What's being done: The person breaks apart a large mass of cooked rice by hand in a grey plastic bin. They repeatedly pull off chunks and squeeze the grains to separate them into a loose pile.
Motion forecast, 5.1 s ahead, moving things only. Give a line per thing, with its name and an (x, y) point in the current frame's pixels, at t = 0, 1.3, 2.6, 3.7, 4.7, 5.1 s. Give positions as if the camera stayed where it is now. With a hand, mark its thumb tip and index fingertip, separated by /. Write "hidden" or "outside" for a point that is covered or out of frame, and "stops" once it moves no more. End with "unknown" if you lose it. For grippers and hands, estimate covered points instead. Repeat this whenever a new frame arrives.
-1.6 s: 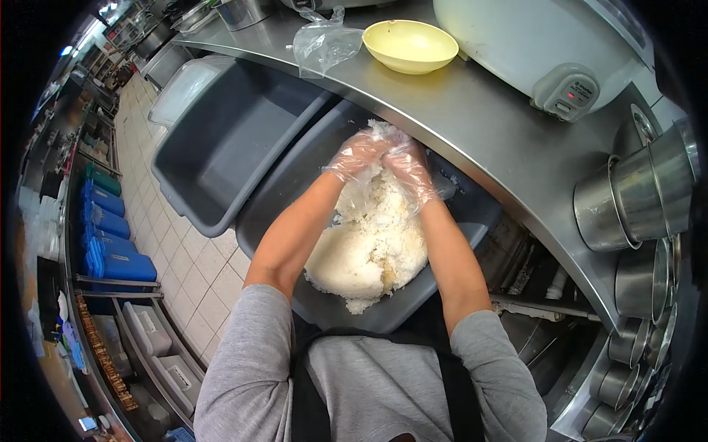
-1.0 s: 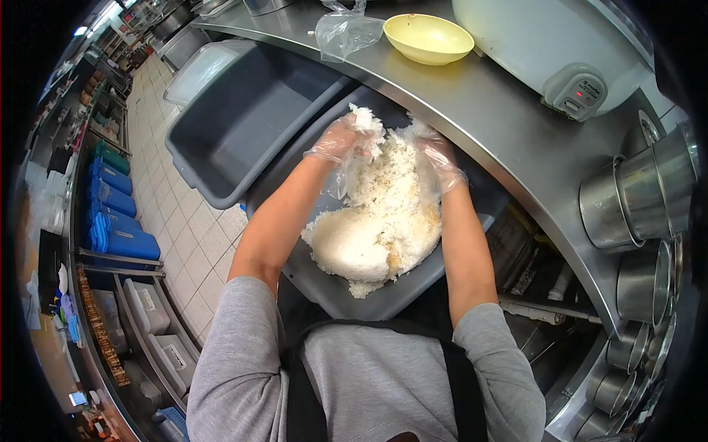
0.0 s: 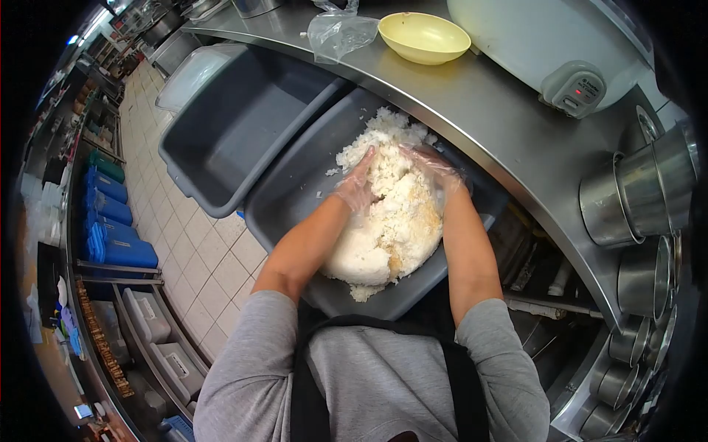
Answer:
mass of cooked white rice: (387, 215) (379, 225) (372, 220) (374, 213) (368, 218) (360, 220)
left hand: (375, 146)/(381, 155) (385, 125)/(372, 108) (338, 182)/(328, 149) (360, 236)/(353, 228) (340, 248)/(353, 237) (348, 198)/(356, 191)
right hand: (404, 148)/(399, 146) (430, 131)/(435, 128) (431, 173)/(436, 159) (427, 173)/(430, 163) (415, 170)/(415, 158) (340, 227)/(346, 188)

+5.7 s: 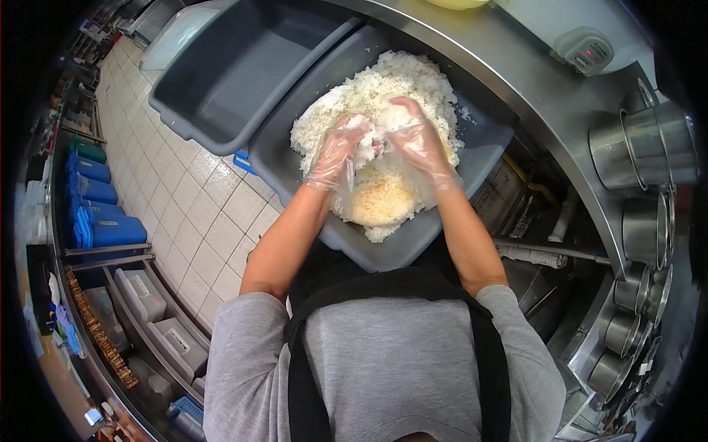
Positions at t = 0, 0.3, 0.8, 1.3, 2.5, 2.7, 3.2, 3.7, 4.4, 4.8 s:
mass of cooked white rice: (378, 144) (385, 143) (389, 141) (393, 140) (392, 139) (394, 139) (391, 139) (390, 128) (384, 130) (385, 130)
left hand: (366, 125)/(367, 117) (381, 128)/(379, 130) (409, 128)/(401, 128) (409, 162)/(409, 146) (410, 163)/(403, 147) (413, 164)/(407, 147) (390, 111)/(390, 119) (388, 90)/(395, 90) (368, 83)/(385, 95) (387, 99)/(384, 98)
right hand: (393, 132)/(392, 105) (441, 108)/(451, 91) (424, 130)/(421, 123) (404, 177)/(410, 137) (382, 201)/(395, 140) (388, 190)/(399, 133) (396, 171)/(400, 112) (392, 115)/(389, 85) (396, 100)/(400, 82) (380, 120)/(379, 87)

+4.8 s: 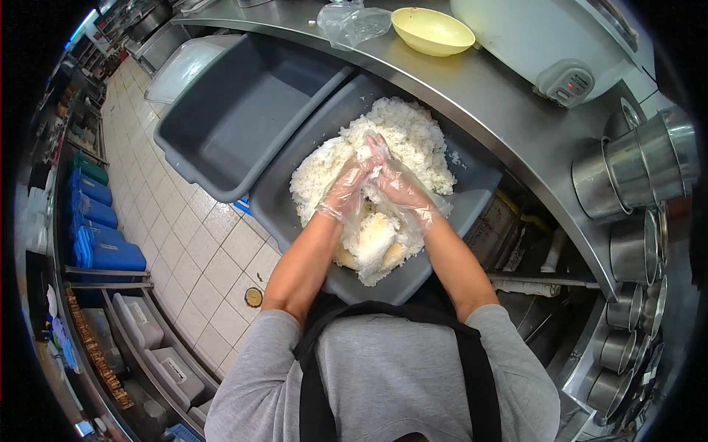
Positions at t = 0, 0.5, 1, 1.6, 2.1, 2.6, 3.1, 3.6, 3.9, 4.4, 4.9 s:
left hand: (378, 154)/(376, 150) (374, 154)/(371, 150) (353, 138)/(367, 145) (379, 157)/(379, 144) (356, 136)/(364, 147) (377, 149)/(377, 157) (353, 138)/(372, 146) (376, 149)/(371, 148) (369, 144)/(365, 139) (394, 151)/(368, 155) (365, 209)/(365, 183)
right hand: (372, 172)/(371, 140) (381, 170)/(375, 150) (376, 163)/(376, 143) (390, 168)/(376, 136) (371, 181)/(372, 146) (380, 172)/(376, 144) (363, 182)/(370, 137) (393, 156)/(389, 141) (414, 145)/(423, 121) (425, 146)/(430, 135) (417, 157)/(423, 137)

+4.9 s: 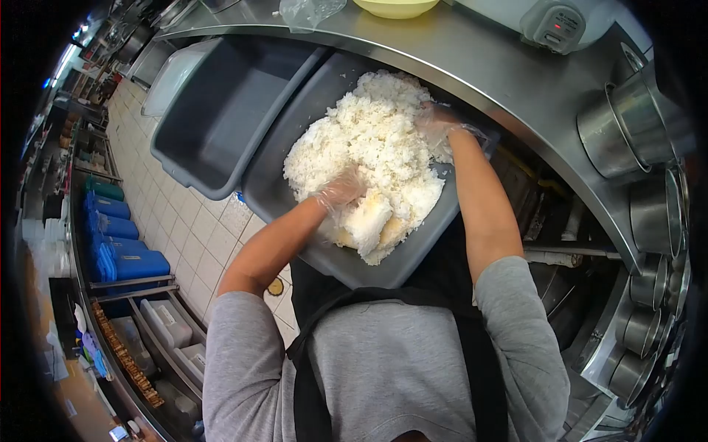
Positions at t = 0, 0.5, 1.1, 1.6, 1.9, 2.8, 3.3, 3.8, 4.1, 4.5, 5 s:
mass of cooked white rice: (370, 161) (376, 163) (384, 167) (370, 171) (371, 168) (360, 157) (359, 162) (358, 157) (355, 158) (359, 158) (361, 158)
left hand: (361, 186)/(359, 160) (395, 109)/(392, 108) (365, 119)/(379, 96) (373, 247)/(381, 192) (365, 196)/(368, 168) (360, 123)/(352, 109) (345, 115)/(346, 117) (355, 123)/(349, 111) (351, 121)/(355, 114) (338, 117)/(350, 121) (329, 111)/(352, 116)
right hand: (410, 127)/(415, 106) (401, 100)/(402, 94) (439, 109)/(440, 101) (420, 128)/(421, 122) (386, 182)/(388, 165) (348, 140)/(351, 108) (374, 106)/(384, 86) (344, 151)/(346, 111) (348, 143)/(348, 114) (364, 127)/(371, 104) (373, 122)/(387, 97)

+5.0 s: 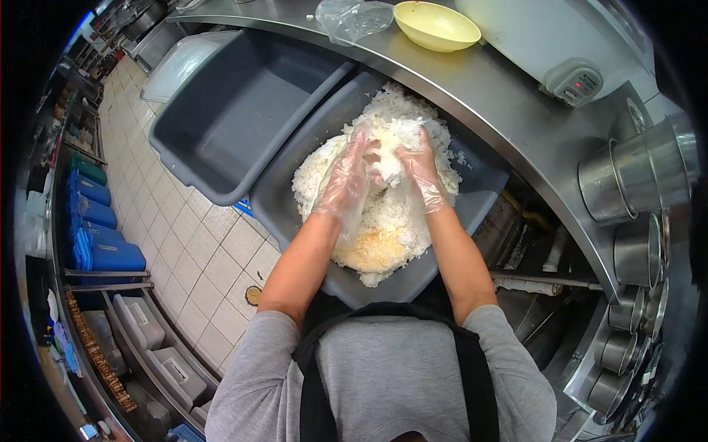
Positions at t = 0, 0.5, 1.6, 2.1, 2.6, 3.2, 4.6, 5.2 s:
mass of cooked white rice: (377, 182) (375, 182) (376, 182) (379, 182) (376, 181) (377, 182) (382, 189) (392, 190)
left hand: (361, 132)/(374, 139) (373, 137)/(365, 139) (364, 144)/(371, 140) (383, 155)/(370, 143) (355, 133)/(371, 142) (384, 152)/(380, 151) (374, 138)/(358, 127) (429, 126)/(419, 98)
right hand: (392, 147)/(407, 124) (360, 177)/(375, 126) (374, 164)/(374, 131) (386, 160)/(380, 143) (366, 163)/(381, 123) (382, 166)/(377, 139) (423, 145)/(427, 117) (445, 143)/(452, 127)

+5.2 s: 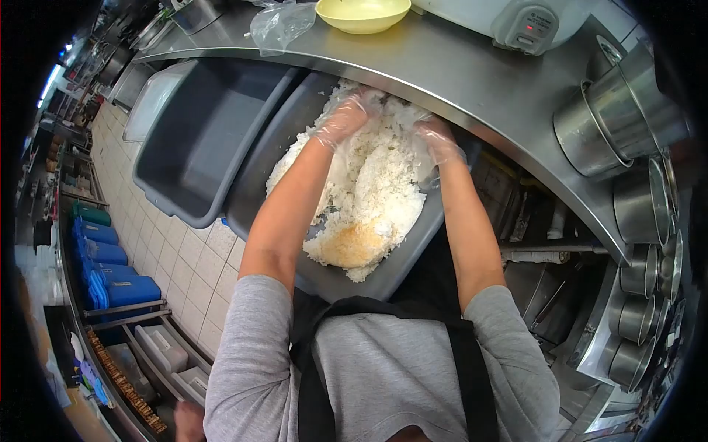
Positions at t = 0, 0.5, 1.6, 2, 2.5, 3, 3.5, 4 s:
left hand: (380, 111)/(368, 85) (340, 208)/(344, 185) (375, 104)/(369, 97) (390, 117)/(391, 108) (412, 128)/(411, 109) (445, 195)/(426, 160) (438, 204)/(438, 200) (370, 178)/(361, 166)
right hand: (407, 124)/(413, 106) (421, 108)/(431, 97) (399, 121)/(399, 110) (399, 120)/(399, 106) (430, 112)/(411, 99) (432, 106)/(418, 93) (445, 100)/(424, 86) (389, 128)/(400, 93)

